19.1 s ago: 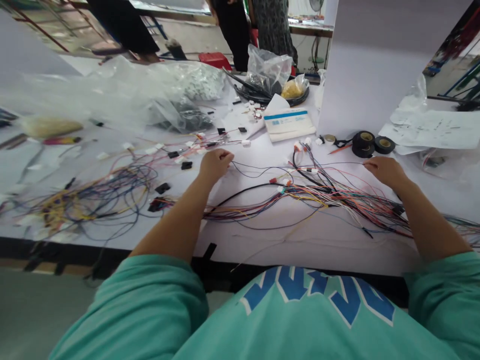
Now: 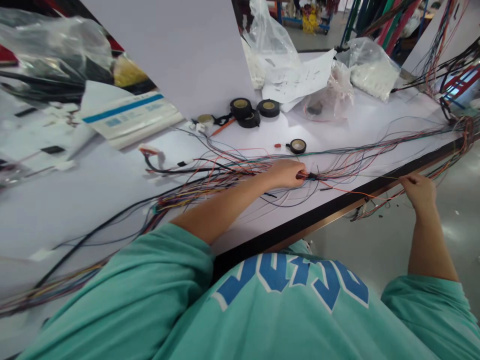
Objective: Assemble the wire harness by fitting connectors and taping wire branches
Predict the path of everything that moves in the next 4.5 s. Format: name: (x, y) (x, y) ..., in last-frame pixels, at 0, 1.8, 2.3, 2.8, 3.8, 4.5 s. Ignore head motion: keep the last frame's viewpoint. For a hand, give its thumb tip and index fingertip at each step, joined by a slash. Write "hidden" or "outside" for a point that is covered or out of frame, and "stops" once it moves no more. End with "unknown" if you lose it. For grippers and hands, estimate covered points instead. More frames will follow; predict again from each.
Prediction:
multicolored wire harness bundle: (233, 176) (232, 178) (232, 174) (219, 161) (234, 165) (217, 176)
left hand: (300, 179)/(302, 177) (291, 167)/(292, 166) (292, 164)/(290, 164) (287, 144)/(284, 148) (365, 145)/(366, 149) (372, 139)/(363, 134)

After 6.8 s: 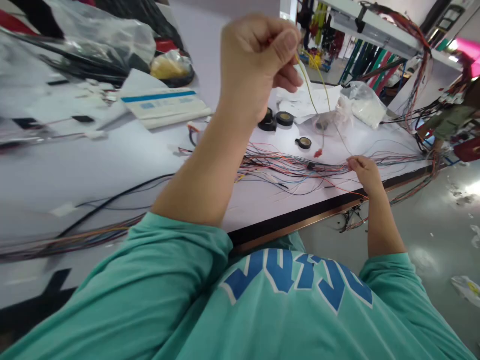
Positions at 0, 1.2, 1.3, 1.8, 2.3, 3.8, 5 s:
multicolored wire harness bundle: (259, 162) (259, 162) (259, 162) (231, 161) (239, 166) (251, 165) (239, 163)
thin yellow wire with connector: (323, 80) (205, 148) (203, 149) (177, 165) (183, 167) (205, 157) (201, 166)
left hand: (298, 39)/(303, 50) (159, 135)/(161, 148) (163, 145)/(157, 155) (145, 147)/(152, 162) (140, 152)/(146, 163) (173, 163)/(185, 169) (172, 156)/(186, 168)
right hand: (349, 159)/(346, 161) (242, 147)/(239, 151) (238, 150)/(233, 150) (191, 166)/(190, 168) (193, 181)/(190, 187) (259, 179)/(256, 180) (205, 176)/(207, 181)

